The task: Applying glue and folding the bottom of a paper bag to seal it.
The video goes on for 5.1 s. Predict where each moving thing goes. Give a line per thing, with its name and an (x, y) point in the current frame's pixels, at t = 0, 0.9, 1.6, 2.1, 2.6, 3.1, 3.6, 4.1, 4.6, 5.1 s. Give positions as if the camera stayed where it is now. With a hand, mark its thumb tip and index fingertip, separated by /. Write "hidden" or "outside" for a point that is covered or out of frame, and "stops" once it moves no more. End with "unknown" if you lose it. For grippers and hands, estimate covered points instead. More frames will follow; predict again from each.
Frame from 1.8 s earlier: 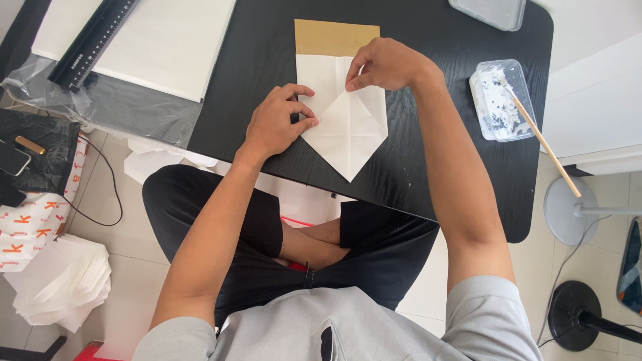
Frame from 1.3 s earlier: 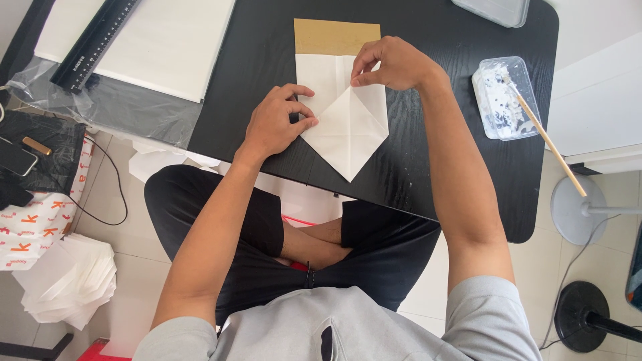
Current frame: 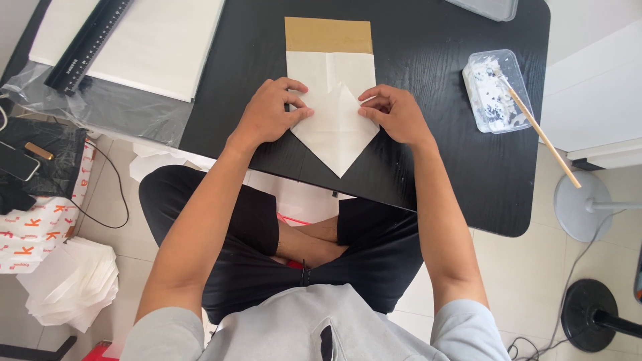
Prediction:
left hand: (306, 112)/(305, 116) (317, 109)/(316, 111) (322, 100)/(322, 102) (326, 95)/(326, 96) (332, 88)/(328, 85) (333, 81)/(332, 81) (306, 101)/(306, 91) (301, 104)/(302, 100) stops
right hand: (361, 113)/(361, 100) (357, 113)/(359, 108) (356, 102)/(355, 100) (349, 90)/(347, 91) (348, 85)/(346, 86) (342, 83)/(342, 84) (355, 100)/(360, 92) (369, 132)/(363, 122) (376, 158)/(354, 144) (387, 149)/(375, 120)

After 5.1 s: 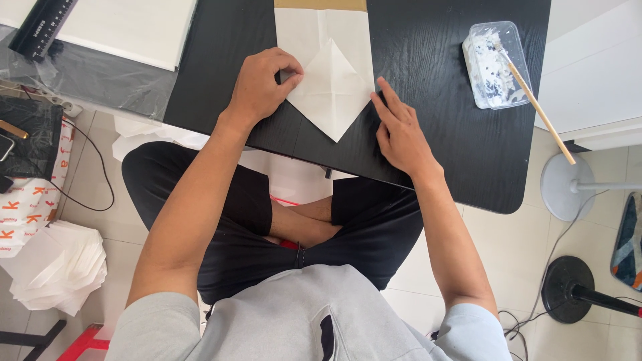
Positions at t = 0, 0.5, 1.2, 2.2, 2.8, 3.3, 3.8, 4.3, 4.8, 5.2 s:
white paper bag with brown band: (326, 53) (327, 53) (327, 54) (304, 55) stops
left hand: (297, 77)/(300, 74) (297, 77)/(300, 74) (297, 76)/(300, 74) (324, 116)/(319, 90) (323, 114)/(321, 91) (323, 115)/(321, 91) (329, 119)/(325, 91) (332, 122)/(327, 91) (331, 120)/(323, 91) (318, 113)/(314, 90)
right hand: (385, 125)/(373, 94) (381, 145)/(344, 131) (377, 149)/(338, 141) (348, 145)/(353, 115) (350, 133)/(364, 110) (361, 128)/(380, 107) (360, 128)/(386, 103) (361, 126)/(388, 104) (363, 122)/(388, 104) (386, 115)/(391, 100)

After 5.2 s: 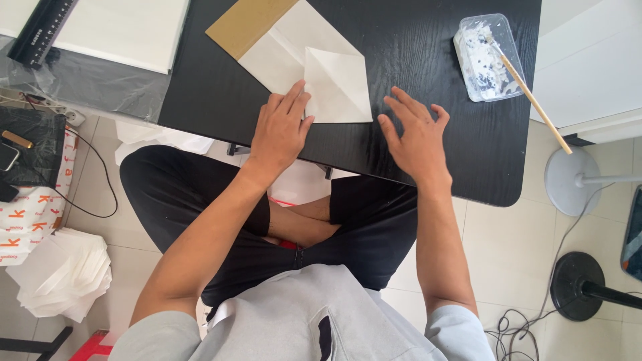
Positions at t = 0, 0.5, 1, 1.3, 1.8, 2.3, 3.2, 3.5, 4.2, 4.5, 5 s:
white paper bag with brown band: (293, 61) (299, 75) (309, 86) stops
left hand: (313, 117)/(308, 94) (287, 120)/(287, 93) (286, 109)/(285, 108) (288, 104)/(286, 106) (287, 105)/(285, 109) (291, 100)/(292, 106) (294, 100)/(291, 109) (289, 96)/(285, 104) (297, 86)/(303, 88) (298, 87)/(304, 86) (304, 80)/(307, 78)
right hand: (379, 116)/(385, 102) (352, 91)/(345, 72) (340, 110)/(341, 100) (335, 104)/(334, 91) (320, 88)/(319, 78) (343, 106)/(343, 96) (344, 109)/(343, 105) (343, 111)/(344, 103) (328, 96)/(325, 90) (321, 87)/(320, 85) (319, 81)/(317, 81)

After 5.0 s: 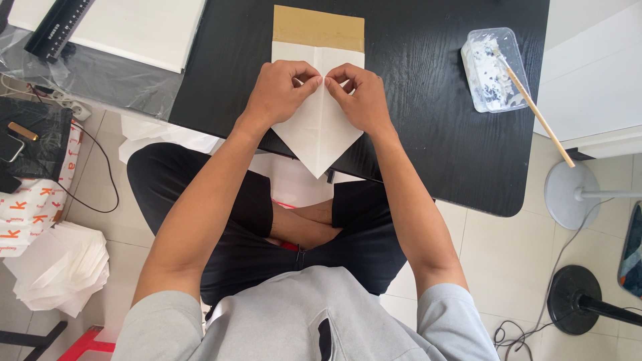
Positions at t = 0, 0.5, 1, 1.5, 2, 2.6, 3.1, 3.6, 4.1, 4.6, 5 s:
white paper bag with brown band: (318, 86) (318, 87) (321, 87) (318, 83) (320, 82) (321, 82) (321, 84) (321, 83) (319, 62) (315, 62) (321, 64)
left hand: (315, 82)/(317, 80) (316, 81)/(319, 81) (298, 109)/(300, 96) (298, 102)/(302, 95) (298, 101)/(306, 94) (303, 108)/(302, 110) (307, 116)/(304, 120) (308, 124)/(308, 126) (322, 102)/(321, 104) (316, 103)/(318, 102) (315, 104)/(318, 104)
right hand: (329, 83)/(327, 83) (330, 89)/(330, 85) (350, 114)/(351, 101) (340, 107)/(341, 98) (340, 107)/(340, 100) (336, 117)/(331, 116) (339, 124)/(332, 124) (342, 132)/(328, 128) (298, 164)/(319, 120) (315, 173)/(352, 134) (356, 125)/(362, 98)

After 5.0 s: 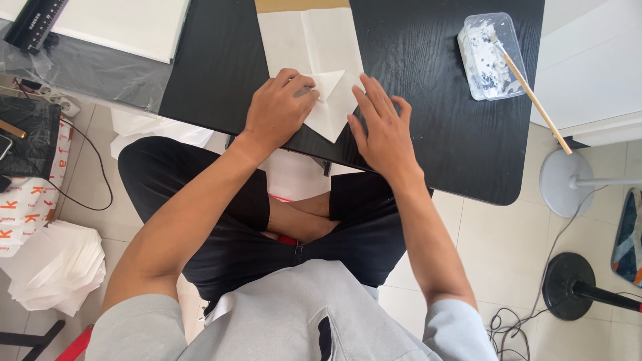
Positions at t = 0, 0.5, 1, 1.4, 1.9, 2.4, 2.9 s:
wooden-handled glue brush: (531, 95) (531, 95) (531, 95) (531, 95) (531, 95) (591, 45) (588, 47)
left hand: (309, 94)/(312, 95) (309, 103)/(313, 107) (311, 104)/(314, 110) (308, 96)/(314, 89) (300, 88)/(305, 79) stops
right hand: (351, 116)/(356, 88) (330, 124)/(321, 99) (328, 131)/(323, 107) (337, 117)/(330, 96) (517, 116)/(534, 123) (575, 37)/(569, 40) (595, 35)/(583, 41)

